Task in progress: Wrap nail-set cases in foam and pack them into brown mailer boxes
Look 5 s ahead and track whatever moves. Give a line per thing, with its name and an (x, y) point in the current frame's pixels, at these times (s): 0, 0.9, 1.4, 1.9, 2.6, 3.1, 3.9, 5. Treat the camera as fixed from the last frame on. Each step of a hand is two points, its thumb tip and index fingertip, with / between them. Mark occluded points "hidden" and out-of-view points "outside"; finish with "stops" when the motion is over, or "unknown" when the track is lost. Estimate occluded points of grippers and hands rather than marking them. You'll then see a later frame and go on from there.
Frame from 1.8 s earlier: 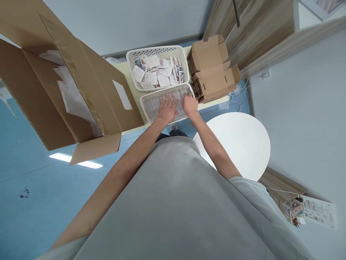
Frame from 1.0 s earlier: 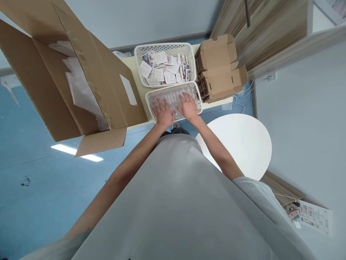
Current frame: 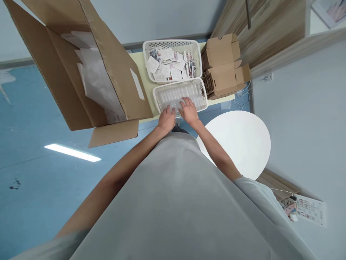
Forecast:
clear plastic nail case: (177, 110) (183, 124) (210, 162) (221, 180) (231, 189) (231, 188) (230, 180) (216, 155)
left hand: (176, 117)/(175, 110) (179, 128)/(179, 129) (207, 162)/(204, 158) (220, 183)/(222, 167) (226, 190)/(227, 176) (223, 189)/(228, 179) (223, 188)/(230, 180) (213, 147)/(210, 146)
right hand: (178, 109)/(178, 103) (188, 125)/(188, 125) (205, 164)/(212, 160) (217, 183)/(220, 176) (232, 193)/(229, 187) (246, 187)/(235, 183) (228, 170)/(221, 165) (222, 156)/(217, 158)

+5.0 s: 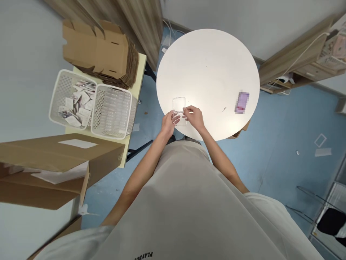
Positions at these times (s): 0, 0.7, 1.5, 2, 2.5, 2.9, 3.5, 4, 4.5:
clear plastic nail case: (179, 111) (177, 103) hidden hidden hidden hidden (177, 102) stops
card of dark press-on nails: hidden hidden hidden (94, 96) (110, 93) (175, 98) (203, 100) (187, 99) (180, 105)
left hand: (172, 109)/(175, 110) (138, 124)/(143, 123) (108, 122)/(118, 120) (115, 135)/(123, 132) (102, 112)/(118, 111) (168, 96)/(169, 101) (199, 101)/(195, 105) (183, 98)/(181, 101) (169, 98)/(167, 100)
right hand: (180, 106)/(183, 112) (183, 101)/(184, 103) (81, 97)/(89, 96) (87, 100)/(85, 96) (104, 94)/(113, 97) (179, 106)/(179, 107) (204, 107)/(205, 101) (187, 94)/(187, 92) (181, 103)/(185, 102)

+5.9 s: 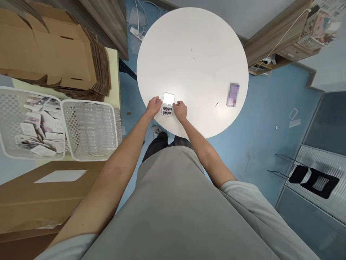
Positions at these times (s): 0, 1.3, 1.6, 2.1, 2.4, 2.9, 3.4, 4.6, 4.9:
clear plastic nail case: (168, 105) (167, 112) (167, 112) (166, 101) stops
card of dark press-on nails: (167, 110) (167, 114) (167, 113) (166, 102) stops
white foam sheet: hidden hidden hidden hidden hidden outside hidden (92, 175) (179, 115)
left hand: (162, 101)/(161, 97) (163, 116)/(162, 114) (163, 116)/(162, 115) (158, 99)/(156, 94) (133, 112)/(128, 102) (27, 237)/outside unknown
right hand: (173, 103)/(175, 102) (171, 118)/(171, 121) (172, 118)/(171, 120) (173, 100)/(171, 98) (140, 102)/(137, 99) (22, 236)/(13, 223) (70, 226)/(66, 227) (148, 159)/(138, 146) (193, 132)/(189, 121)

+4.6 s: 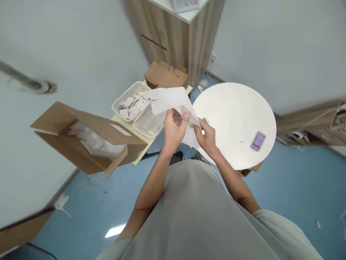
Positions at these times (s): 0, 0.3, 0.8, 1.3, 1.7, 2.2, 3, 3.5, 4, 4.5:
clear plastic nail case: (205, 121) (205, 121) (205, 121) (205, 121) (205, 121) (205, 121) (211, 131) (216, 141) stops
card of dark press-on nails: (204, 121) (204, 121) (204, 121) (204, 121) (204, 121) (204, 121) (211, 131) (218, 141) hidden hidden
white foam sheet: (176, 108) (219, 115) (224, 130) (220, 127) (219, 126) (224, 130) (222, 135) (227, 136) (222, 129) (220, 129)
left hand: (189, 111)/(186, 109) (220, 120)/(217, 118) (216, 124)/(216, 124) (221, 130)/(220, 129) (217, 128)/(216, 133) (215, 128)/(211, 130) (209, 135)/(211, 126) (218, 147)/(219, 137) (213, 136)/(211, 136) (211, 138)/(210, 138)
right hand: (193, 124)/(189, 119) (222, 132)/(221, 128) (234, 137)/(232, 139) (213, 138)/(216, 131) (219, 134)/(217, 132) (229, 137)/(230, 141) (231, 146)/(231, 147) (231, 148)/(230, 151) (211, 139)/(210, 141) (218, 141)/(220, 143)

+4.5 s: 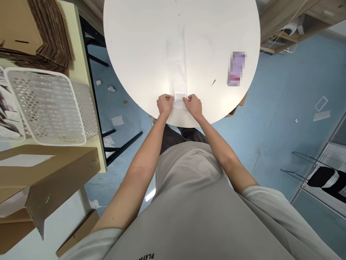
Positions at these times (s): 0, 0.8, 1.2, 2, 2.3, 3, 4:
white foam sheet: (177, 78) (181, 73) (179, 74) (180, 72) (179, 73) (181, 78) (182, 84)
left hand: (172, 97)/(172, 98) (180, 110)/(185, 96) (182, 111)/(185, 97) (178, 89)/(176, 92) (174, 89)/(173, 92) (181, 102)/(182, 89) (184, 92)/(184, 87)

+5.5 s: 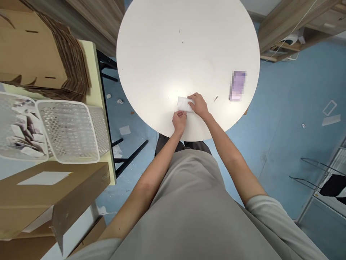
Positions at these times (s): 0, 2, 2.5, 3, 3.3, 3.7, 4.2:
white foam sheet: (185, 105) (142, 81) stops
flat brown mailer box: (27, 51) outside outside outside outside (186, 84) (191, 100)
right hand: (188, 100)/(187, 98) (49, 74)/(60, 63) (81, 90)/(76, 82) (64, 82)/(65, 76) (114, 101)/(114, 92) (207, 113)/(207, 105) (196, 99)/(202, 90)

